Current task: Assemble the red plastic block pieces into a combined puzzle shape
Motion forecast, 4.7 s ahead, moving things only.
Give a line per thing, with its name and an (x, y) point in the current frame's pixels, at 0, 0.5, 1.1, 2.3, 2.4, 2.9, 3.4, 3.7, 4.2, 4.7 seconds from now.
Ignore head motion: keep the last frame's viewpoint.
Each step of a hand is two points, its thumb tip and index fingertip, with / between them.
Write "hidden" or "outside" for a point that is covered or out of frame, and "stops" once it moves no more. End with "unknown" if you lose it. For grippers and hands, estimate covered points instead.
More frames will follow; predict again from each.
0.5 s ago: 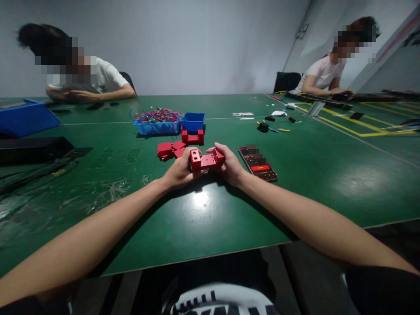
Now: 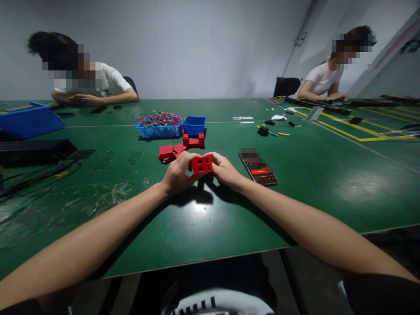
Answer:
left hand: (203, 171)/(201, 159) (204, 174)/(202, 163) (205, 162)/(198, 162) (202, 159)/(200, 161) (202, 160)/(201, 165) (189, 156)/(188, 149) (187, 162)/(182, 149) (188, 160)/(186, 152) (195, 159)/(200, 159) (194, 159)/(202, 151)
right hand: (202, 164)/(203, 160) (199, 180)/(200, 177) (198, 176)/(200, 171) (202, 165)/(203, 151) (202, 165)/(204, 155) (200, 167)/(205, 161) (200, 165)/(200, 163) (199, 166)/(199, 162) (198, 172)/(197, 167) (197, 170)/(198, 168)

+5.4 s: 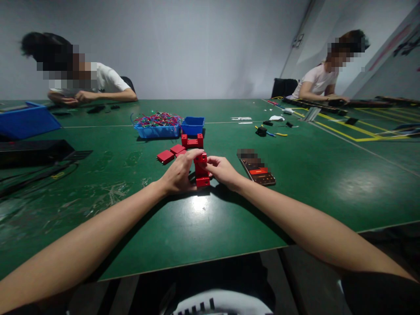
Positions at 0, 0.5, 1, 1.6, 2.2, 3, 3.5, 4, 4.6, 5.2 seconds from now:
right hand: (198, 166)/(202, 166) (200, 161)/(203, 162) (201, 164)/(203, 160) (214, 153)/(213, 151) (215, 153)/(213, 153) (214, 148)/(207, 153) (208, 151)/(208, 154) (214, 144)/(204, 155) (211, 148)/(206, 156) (204, 155)/(206, 157)

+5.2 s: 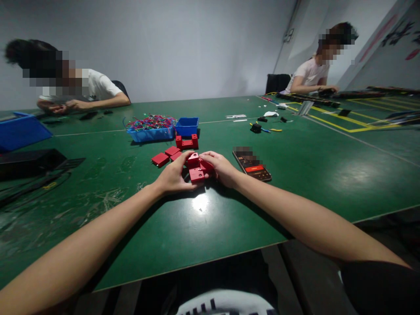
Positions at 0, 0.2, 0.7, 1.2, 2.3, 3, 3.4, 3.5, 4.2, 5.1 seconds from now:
flat red plastic block: (207, 165) (207, 165) (206, 166) (206, 165) (206, 165) (206, 165) (206, 164) (206, 164) (207, 155) (207, 153)
right hand: (199, 156)/(200, 157) (199, 155)/(200, 157) (198, 159)/(200, 158) (203, 164)/(201, 158) (200, 163)/(201, 159) (199, 164)/(201, 159) (198, 165)/(201, 159) (198, 164)/(201, 159) (200, 158)/(204, 157) (206, 147)/(207, 152)

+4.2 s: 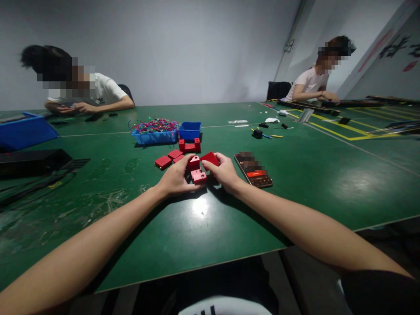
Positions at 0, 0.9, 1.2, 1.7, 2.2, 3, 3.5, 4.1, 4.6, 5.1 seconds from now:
flat red plastic block: (210, 159) (210, 157) (213, 158) (206, 164) (206, 166) (204, 166) (205, 168) stops
right hand: (203, 161)/(207, 161) (209, 151)/(210, 156) (208, 153)/(210, 154) (199, 175)/(203, 149) (199, 173)/(203, 149) (204, 174)/(198, 155) (205, 177)/(196, 161) (205, 176)/(196, 164) stops

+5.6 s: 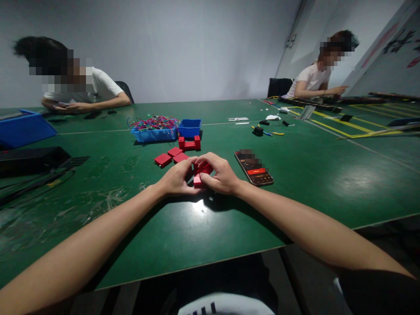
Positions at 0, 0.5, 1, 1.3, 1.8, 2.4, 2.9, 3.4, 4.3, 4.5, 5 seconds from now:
flat red plastic block: (205, 169) (205, 170) (206, 168) (205, 168) (207, 170) (209, 168) (212, 165) (213, 166) (214, 167) (214, 167) (211, 169)
right hand: (204, 174)/(197, 167) (205, 172)/(200, 170) (203, 171)/(200, 167) (201, 171)/(197, 164) (204, 177)/(197, 165) (207, 172)/(200, 163) (213, 165)/(207, 166) (213, 164)/(208, 167) (213, 165)/(209, 170) (211, 166)/(208, 173) (211, 167)/(207, 174)

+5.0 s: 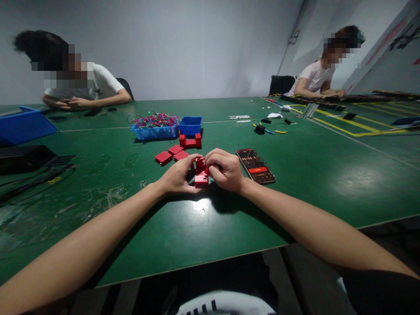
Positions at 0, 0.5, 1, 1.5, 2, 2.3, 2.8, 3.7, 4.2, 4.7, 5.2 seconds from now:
red U-shaped plastic block: (201, 173) (201, 173) (199, 176) (200, 177) (202, 175) (200, 176) (202, 176) (198, 169) (195, 161) stops
flat red plastic block: (212, 167) (209, 168) (205, 170) (201, 164) (201, 160) (196, 161) (199, 161) (203, 159) (198, 166) (203, 156) (204, 158)
left hand: (203, 189)/(204, 158) (203, 190)/(204, 158) (201, 187)/(203, 158) (203, 186)/(202, 158) (205, 186)/(201, 167) (204, 187)/(200, 168) (204, 186)/(203, 163) (201, 178)/(200, 152) (199, 176)/(199, 153) (198, 170)/(191, 146) (198, 171)/(191, 143)
right hand: (212, 165)/(208, 172) (211, 167)/(207, 173) (204, 173)/(200, 173) (203, 167)/(201, 165) (208, 161)/(205, 160) (203, 163)/(199, 162) (198, 166)/(202, 161) (201, 160)/(207, 158) (196, 171)/(200, 165) (200, 162)/(204, 161) (202, 162)/(207, 161)

